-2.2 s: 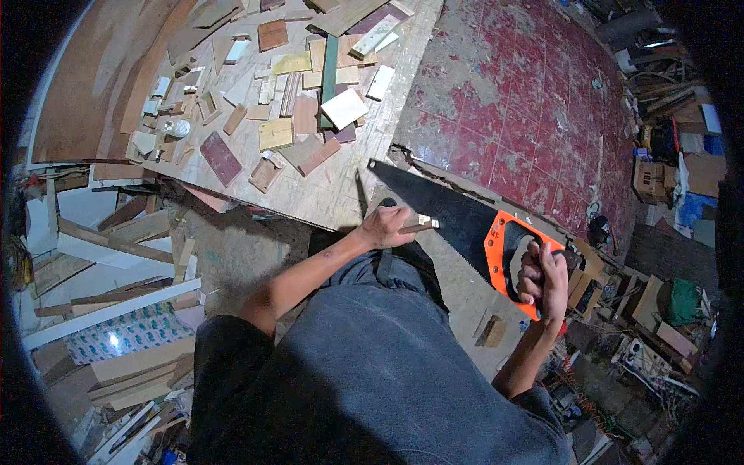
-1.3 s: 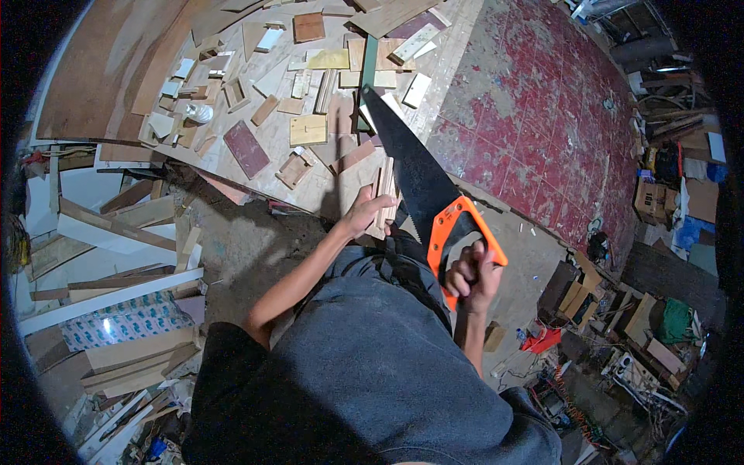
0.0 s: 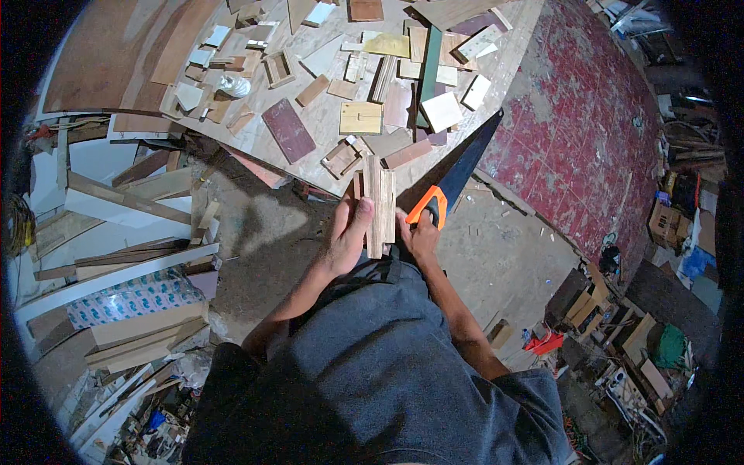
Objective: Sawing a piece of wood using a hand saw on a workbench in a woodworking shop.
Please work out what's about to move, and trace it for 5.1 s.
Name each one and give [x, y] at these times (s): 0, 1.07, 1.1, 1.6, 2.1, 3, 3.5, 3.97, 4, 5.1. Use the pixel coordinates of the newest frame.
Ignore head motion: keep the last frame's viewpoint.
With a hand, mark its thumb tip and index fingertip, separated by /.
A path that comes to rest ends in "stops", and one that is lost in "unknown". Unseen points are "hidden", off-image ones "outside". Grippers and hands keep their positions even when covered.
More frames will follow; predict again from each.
hand saw with orange handle: [451, 184] [435, 178] [433, 178] [440, 174] stops
block of layered plywood strips: [375, 205] [351, 198] [351, 198] [375, 198] [380, 202] [384, 178] [390, 172] [386, 173] [386, 173] [379, 235]
left hand: [364, 197]/[376, 198] [342, 193]/[350, 181] [341, 192]/[349, 183] [387, 205]/[377, 197] [389, 205]/[382, 197] [371, 153]/[381, 176] [374, 143]/[385, 165] [352, 131]/[372, 161] [353, 131]/[372, 162] [342, 256]/[362, 217]
right hand: [400, 215]/[418, 219] [398, 200]/[409, 194] [399, 196]/[408, 192] [387, 186]/[386, 202] [394, 186]/[392, 205] [392, 174]/[400, 189] [397, 168]/[398, 182] [387, 174]/[395, 184] [388, 174]/[396, 183] [386, 228]/[392, 209]

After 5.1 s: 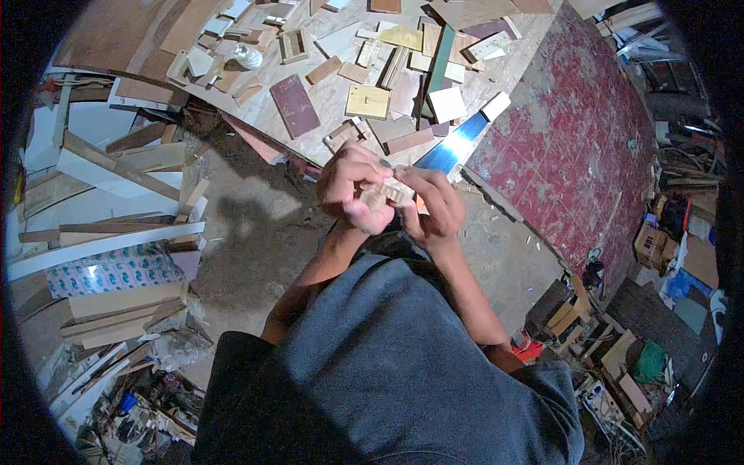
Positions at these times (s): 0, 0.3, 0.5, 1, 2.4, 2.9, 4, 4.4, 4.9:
block of layered plywood strips: [389, 194] [389, 213] [395, 207] [425, 216] [407, 185] [396, 171] [407, 217] [387, 200] [395, 193]
left hand: [356, 204]/[374, 175] [364, 279]/[360, 197] [356, 300]/[352, 204] [382, 259]/[374, 213] [381, 143]/[411, 179] [377, 142]/[398, 153] [393, 185]/[404, 198] [371, 179]/[387, 194] [380, 183]/[380, 199]
right hand: [395, 192]/[402, 173] [401, 209]/[410, 190] [412, 221]/[413, 212] [426, 241]/[422, 254] [398, 205]/[415, 194] [392, 188]/[406, 190] [413, 235]/[417, 207] [440, 176]/[434, 184] [418, 172]/[408, 191]

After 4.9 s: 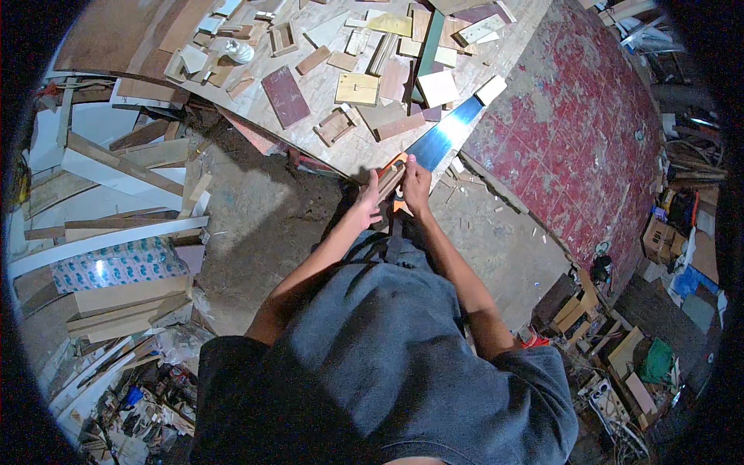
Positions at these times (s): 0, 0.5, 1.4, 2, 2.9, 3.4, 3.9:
hand saw with orange handle: [430, 149] [426, 152] [457, 168] [499, 194] [502, 194] [492, 176] [491, 171]
block of layered plywood strips: [391, 180] [366, 180] [403, 171] [438, 164] [435, 141] [443, 156] [449, 159]
left hand: [375, 170]/[377, 188] [367, 174]/[359, 184] [402, 166]/[389, 172] [437, 167]/[428, 161] [438, 135]/[435, 129] [439, 139]/[436, 137] [440, 140]/[437, 139]
right hand: [412, 158]/[404, 178] [384, 181]/[390, 176] [431, 212]/[440, 200] [472, 233]/[479, 234] [487, 217]/[485, 219] [489, 198]/[480, 207] [487, 190]/[480, 200]

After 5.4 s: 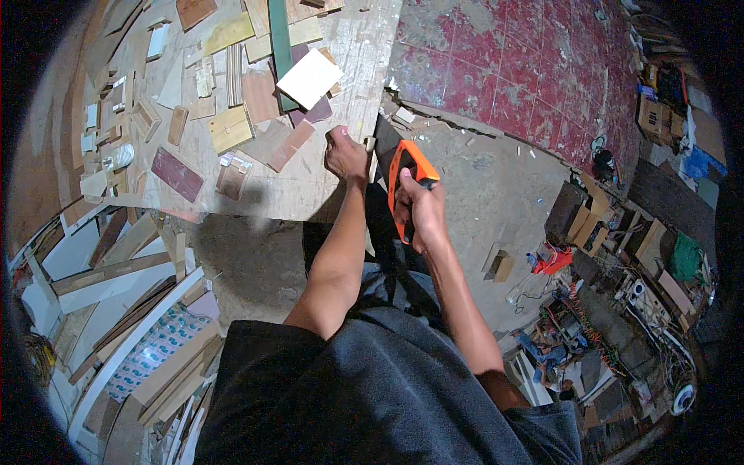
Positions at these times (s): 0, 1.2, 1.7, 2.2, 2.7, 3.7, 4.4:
hand saw with orange handle: [395, 160] [383, 164] [391, 167] [395, 157] [388, 144] [389, 139] [394, 161]
left hand: [345, 134]/[342, 131] [349, 135]/[345, 131] [347, 135]/[345, 130] [345, 126]/[341, 123] [347, 126]/[343, 120] [366, 127]/[353, 126] [358, 132]/[348, 123]
right hand: [404, 169]/[401, 183] [392, 174]/[398, 192] [399, 174]/[403, 191] [392, 165]/[396, 183] [396, 148]/[397, 170] [395, 142]/[396, 163] [409, 163]/[407, 190]

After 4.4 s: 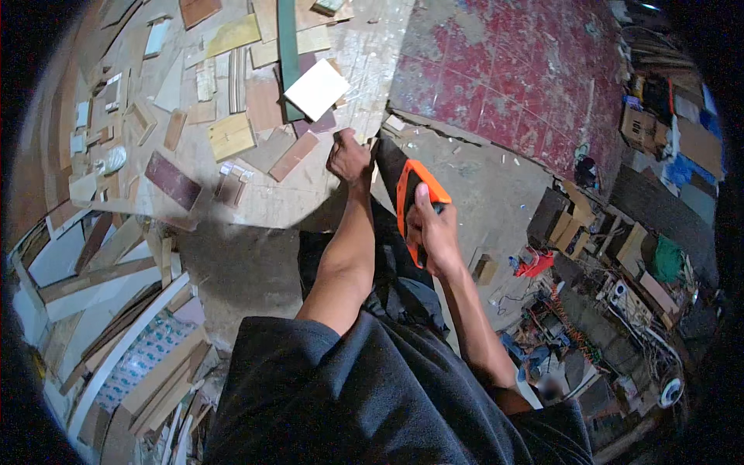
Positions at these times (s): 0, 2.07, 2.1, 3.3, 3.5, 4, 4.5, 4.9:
hand saw with orange handle: [401, 178] [390, 169] [391, 169] [389, 167] [388, 170] [389, 178] [399, 171] [403, 176]
right hand: [417, 181]/[413, 205] [389, 182]/[385, 195] [390, 182]/[386, 195] [393, 177]/[388, 192] [396, 181]/[392, 198] [404, 189]/[396, 206] [412, 172]/[408, 199] [416, 181]/[410, 206]

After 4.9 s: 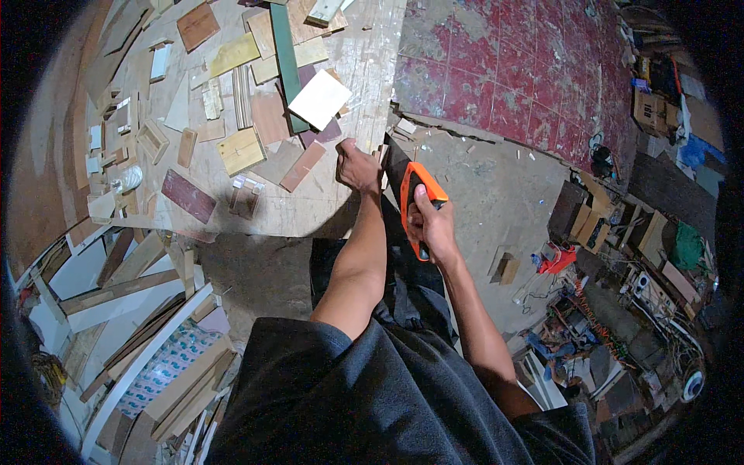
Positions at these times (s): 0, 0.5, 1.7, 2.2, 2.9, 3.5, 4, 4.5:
hand saw with orange handle: [406, 179] [396, 176] [400, 179] [404, 181] [401, 199] [401, 194] [397, 204] [409, 190]
left hand: [355, 149]/[349, 142] [361, 142]/[358, 144] [371, 128]/[368, 130] [371, 127]/[370, 130] [365, 127]/[364, 130] [363, 128]/[362, 131] [362, 125]/[362, 126] [373, 130]/[371, 132]
right hand: [419, 183]/[415, 208] [404, 188]/[400, 206] [405, 197]/[405, 211] [413, 201]/[408, 219] [413, 213]/[408, 230] [407, 213]/[400, 229] [412, 215]/[406, 231] [423, 202]/[422, 225]

